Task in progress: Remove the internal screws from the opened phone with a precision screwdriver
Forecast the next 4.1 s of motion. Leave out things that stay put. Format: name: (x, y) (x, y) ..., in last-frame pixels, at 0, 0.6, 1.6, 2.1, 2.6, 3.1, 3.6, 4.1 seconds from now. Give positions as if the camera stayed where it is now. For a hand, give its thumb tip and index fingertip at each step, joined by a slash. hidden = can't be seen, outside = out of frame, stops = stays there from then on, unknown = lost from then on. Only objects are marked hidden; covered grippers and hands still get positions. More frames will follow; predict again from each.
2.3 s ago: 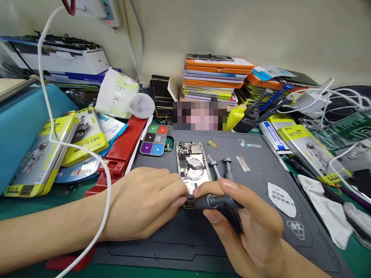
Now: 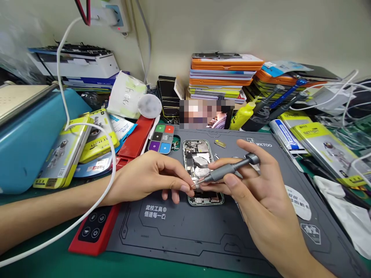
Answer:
gray precision screwdriver: (226, 170) (228, 168) (225, 168) (224, 169) (227, 168) (217, 189) (208, 193) (201, 201)
left hand: (189, 186)/(194, 191) (190, 180)/(195, 184) (192, 186)/(197, 188) (191, 186)/(195, 191) (192, 192)/(199, 191) (193, 178)/(190, 185) (190, 177)/(187, 185) (193, 178)/(185, 186)
right hand: (230, 169)/(237, 141) (231, 168)/(241, 145) (230, 167)/(235, 144) (229, 168)/(233, 144) (235, 167)/(236, 139) (214, 202)/(226, 168) (212, 204)/(216, 171) (220, 209)/(195, 187)

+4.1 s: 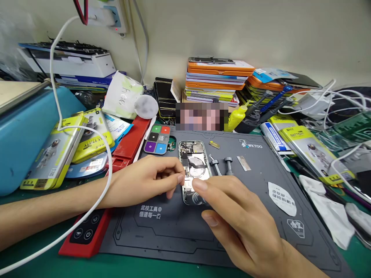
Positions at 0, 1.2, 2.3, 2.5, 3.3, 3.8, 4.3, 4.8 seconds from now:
gray precision screwdriver: (195, 198) (192, 195) (197, 194) (196, 196) (195, 196) (194, 199) (222, 176) (213, 183)
left hand: (187, 177)/(180, 186) (187, 180)/(180, 188) (186, 181)/(177, 190) (186, 181)/(177, 190) (186, 181)/(181, 188) (185, 182)/(182, 188) (183, 181)/(185, 187) (179, 184)/(189, 189)
right hand: (212, 207)/(189, 185) (208, 201)/(190, 178) (211, 199)/(195, 177) (203, 202)/(194, 176) (210, 200)/(190, 186) (203, 203)/(188, 189) (218, 186)/(230, 147) (210, 195)/(215, 163)

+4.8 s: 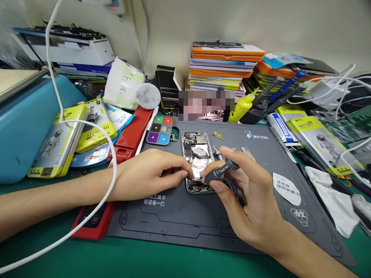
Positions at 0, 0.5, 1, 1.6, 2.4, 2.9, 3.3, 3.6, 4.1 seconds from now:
gray precision screwdriver: (219, 172) (220, 173) (213, 180) (220, 173) (215, 178) (207, 180) (207, 184) (206, 183) (217, 176)
left hand: (184, 173)/(193, 178) (185, 174)/(193, 179) (184, 172)/(190, 182) (187, 179)/(193, 182) (186, 172)/(183, 181) (183, 173)/(172, 180) (186, 175)/(182, 182) (189, 184)/(190, 186) (188, 187)/(192, 191)
right hand: (215, 185)/(223, 150) (217, 185)/(225, 150) (220, 195)/(210, 164) (213, 185)/(224, 149) (211, 189)/(224, 154) (206, 190)/(209, 158) (215, 196)/(205, 165) (205, 192)/(206, 160) (216, 187)/(229, 154)

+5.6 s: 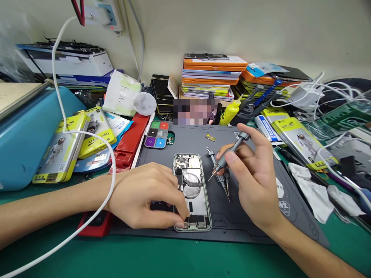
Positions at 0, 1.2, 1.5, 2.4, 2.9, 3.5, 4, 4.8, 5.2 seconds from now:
gray precision screwdriver: (228, 155) (211, 154) (212, 154) (204, 159) (206, 160) (206, 159) (208, 163) stops
left hand: (181, 222)/(182, 227) (183, 184)/(184, 184) (183, 186)/(184, 185) (184, 181)/(184, 182) (181, 176)/(183, 179) (183, 181)/(173, 184) (184, 179)/(177, 182) (185, 180)/(179, 182) (187, 181)/(181, 181)
right hand: (228, 152)/(237, 126) (207, 163)/(216, 131) (208, 163)/(215, 133) (208, 168)/(203, 138) (212, 170)/(208, 140) (205, 169)/(208, 139) (206, 172)/(207, 145) (211, 167)/(210, 139) (214, 167)/(208, 140)

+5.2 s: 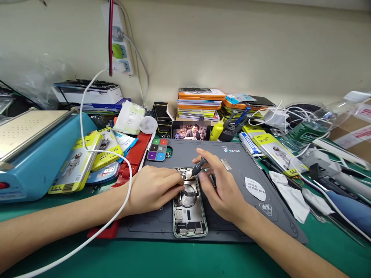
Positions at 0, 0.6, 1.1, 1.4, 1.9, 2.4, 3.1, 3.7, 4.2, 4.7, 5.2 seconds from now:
gray precision screwdriver: (198, 167) (209, 161) (204, 164) (198, 170) (196, 169) (197, 170) (197, 170) (201, 167) (209, 160) (209, 160) (201, 182)
opened phone chassis: (189, 200) (189, 200) (189, 200) (189, 200) (189, 200) (189, 200) (189, 200) (189, 200) (188, 200) (188, 189) (187, 187)
left hand: (182, 184)/(178, 186) (181, 186)/(182, 186) (182, 186)/(181, 188) (182, 191)/(180, 192) (183, 192)/(181, 192) (182, 193)/(181, 192) (181, 193)/(181, 193) (183, 192)/(182, 192) (179, 247)/(178, 243) (182, 231)/(180, 229) (180, 171)/(179, 177)
right hand: (202, 171)/(196, 149) (207, 167)/(214, 142) (208, 161)/(209, 143) (200, 168)/(200, 147) (199, 168)/(199, 147) (200, 168)/(200, 147) (200, 169)/(200, 147) (206, 165)/(205, 144) (211, 158)/(214, 141) (212, 158)/(215, 141) (198, 191)/(204, 160)

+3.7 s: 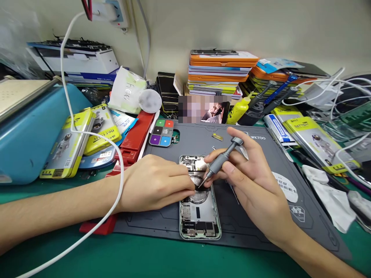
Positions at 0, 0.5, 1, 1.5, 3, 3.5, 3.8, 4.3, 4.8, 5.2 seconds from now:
gray precision screwdriver: (220, 161) (232, 152) (232, 152) (225, 188) (195, 217) (198, 220) (214, 199) (235, 171) (229, 172) (225, 167)
opened phone chassis: (198, 195) (198, 194) (198, 182) stops
left hand: (194, 190)/(191, 189) (188, 260)/(185, 249) (191, 239)/(188, 233) (191, 165)/(190, 172) (191, 181)/(186, 185) (195, 181)/(189, 185) (197, 183)/(191, 186) (194, 186)/(198, 190) (196, 194)/(201, 199) (197, 198)/(203, 202)
right hand: (229, 160)/(229, 130) (236, 150)/(242, 126) (237, 150)/(244, 125) (218, 195)/(236, 156) (217, 236)/(184, 212) (216, 227)/(189, 213) (200, 229)/(183, 222) (238, 177)/(262, 142) (230, 180)/(249, 144) (227, 168)/(235, 136)

